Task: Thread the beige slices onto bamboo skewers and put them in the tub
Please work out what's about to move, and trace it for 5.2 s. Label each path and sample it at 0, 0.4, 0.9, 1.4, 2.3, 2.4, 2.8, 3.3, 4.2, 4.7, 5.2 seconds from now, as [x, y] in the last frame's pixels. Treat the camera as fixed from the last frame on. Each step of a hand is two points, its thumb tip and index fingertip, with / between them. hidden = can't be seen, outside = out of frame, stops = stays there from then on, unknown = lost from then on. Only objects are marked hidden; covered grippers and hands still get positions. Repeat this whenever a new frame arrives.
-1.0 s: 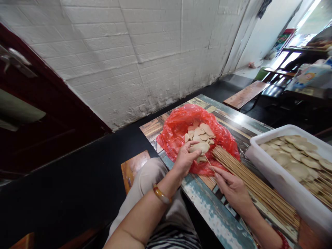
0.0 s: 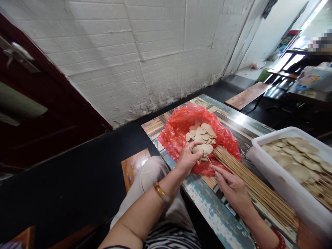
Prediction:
left hand: [206, 152]/[203, 144] [207, 153]/[205, 144] [204, 151]/[203, 144] [204, 150]/[201, 143] [206, 153]/[204, 144] [205, 153]/[203, 144] [203, 151]/[203, 143] [203, 150]/[203, 154] [204, 151]/[204, 154] [204, 151]/[207, 154] [203, 148]/[207, 149]

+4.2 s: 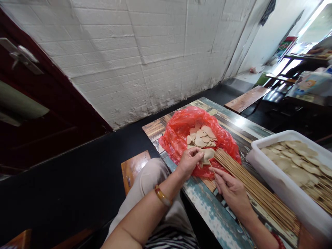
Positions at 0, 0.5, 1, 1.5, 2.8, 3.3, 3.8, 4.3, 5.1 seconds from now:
large oval beige slice: [207, 154] [208, 154] [208, 154] [204, 150] [206, 154] [212, 163] [213, 161] stops
oval beige slice: hidden hidden hidden hidden hidden hidden hidden [194, 139] [200, 143]
left hand: [204, 153]/[205, 156] [205, 153]/[207, 156] [203, 150]/[207, 151] [204, 150]/[203, 149] [208, 154]/[209, 153] [216, 162]/[217, 162] [191, 144]/[190, 144] [192, 142]/[193, 141] [199, 144]/[197, 141]
right hand: [215, 176]/[209, 169] [215, 176]/[210, 171] [216, 174]/[211, 173] [212, 176]/[207, 174] [213, 178]/[211, 183] [215, 180]/[213, 184] [220, 176]/[216, 179] stops

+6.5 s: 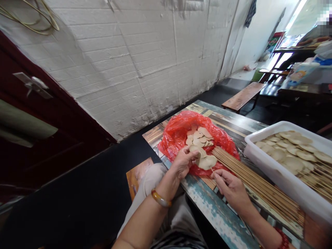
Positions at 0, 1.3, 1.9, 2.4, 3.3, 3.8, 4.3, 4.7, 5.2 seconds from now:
oval beige slice: [197, 151] [192, 148] [193, 146] [194, 149] [195, 152] stops
left hand: [200, 152]/[199, 151] [193, 147]/[190, 145] [194, 148]/[194, 145] [195, 151]/[197, 149] [193, 149]/[192, 150] stops
right hand: [214, 175]/[212, 179] [212, 176]/[207, 177] [213, 174]/[206, 174] [212, 175]/[207, 176] [212, 178]/[207, 176] [212, 178]/[208, 174] stops

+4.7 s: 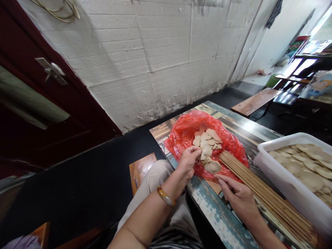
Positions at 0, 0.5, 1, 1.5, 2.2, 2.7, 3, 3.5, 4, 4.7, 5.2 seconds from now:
bamboo skewer: [218, 177] [218, 176] [218, 176] [218, 176] [218, 176] [218, 177] [221, 174] [216, 176] [216, 177] [220, 178] [226, 173]
large oval beige slice: [213, 167] [213, 166] [214, 166] [213, 166] [212, 166] [214, 167] [216, 164] [210, 160] [211, 161] [218, 169] [224, 165]
oval beige slice: [205, 152] [206, 152] [207, 153] [207, 153] [207, 154] [209, 157] [213, 154] [203, 153] [204, 153] [213, 159] [220, 154]
left hand: [203, 151]/[201, 152] [203, 151]/[202, 151] [205, 150]/[205, 151] [205, 149]/[208, 150] [211, 153]/[211, 153] [214, 157]/[213, 156] [205, 148]/[210, 149] [208, 148]/[211, 148] [208, 149]/[211, 150] [215, 156]/[218, 158] [196, 147]/[198, 147]
right hand: [220, 181]/[214, 177] [220, 181]/[215, 176] [219, 180]/[215, 177] [220, 179]/[214, 178] [219, 180]/[214, 180] [219, 181]/[215, 182] [222, 178]/[217, 178] [217, 180]/[212, 180] [218, 182]/[215, 185] [220, 179]/[217, 182] [228, 175]/[224, 177]

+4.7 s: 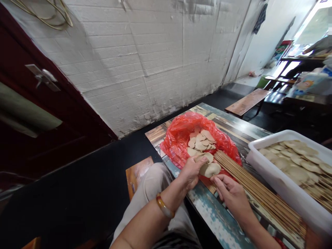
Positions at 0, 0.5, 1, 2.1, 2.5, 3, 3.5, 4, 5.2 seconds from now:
bamboo skewer: [214, 178] [220, 173] [219, 174] [220, 173] [220, 173] [214, 181] [212, 177] stops
large oval beige slice: [212, 169] [217, 164] [216, 166] [217, 165] [217, 165] [209, 173] [208, 171] stops
oval beige slice: [206, 159] [213, 154] [212, 156] [214, 155] [214, 155] [204, 161] stops
thin beige slice: hidden [191, 151] [190, 152] [198, 150] [198, 150] [198, 147] [193, 143] stops
left hand: [208, 156]/[211, 158] [190, 149]/[193, 148] [190, 153]/[191, 152] [202, 154]/[198, 142] [203, 153]/[200, 150] [199, 148]/[196, 145] [193, 144]/[191, 142] [192, 143]/[190, 141] [192, 144]/[194, 143]
right hand: [214, 179]/[212, 182] [221, 174]/[218, 177] [219, 176]/[217, 178] [221, 175]/[217, 177] [220, 175]/[217, 177] [215, 180]/[212, 185] [213, 180]/[210, 183] [212, 181]/[210, 184] [212, 178]/[210, 181]

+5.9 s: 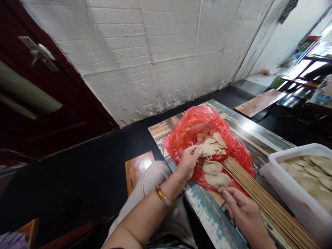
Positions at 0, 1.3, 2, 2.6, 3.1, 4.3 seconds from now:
large oval beige slice: [218, 180] [216, 180] [217, 178] [217, 178] [216, 179] [213, 174]

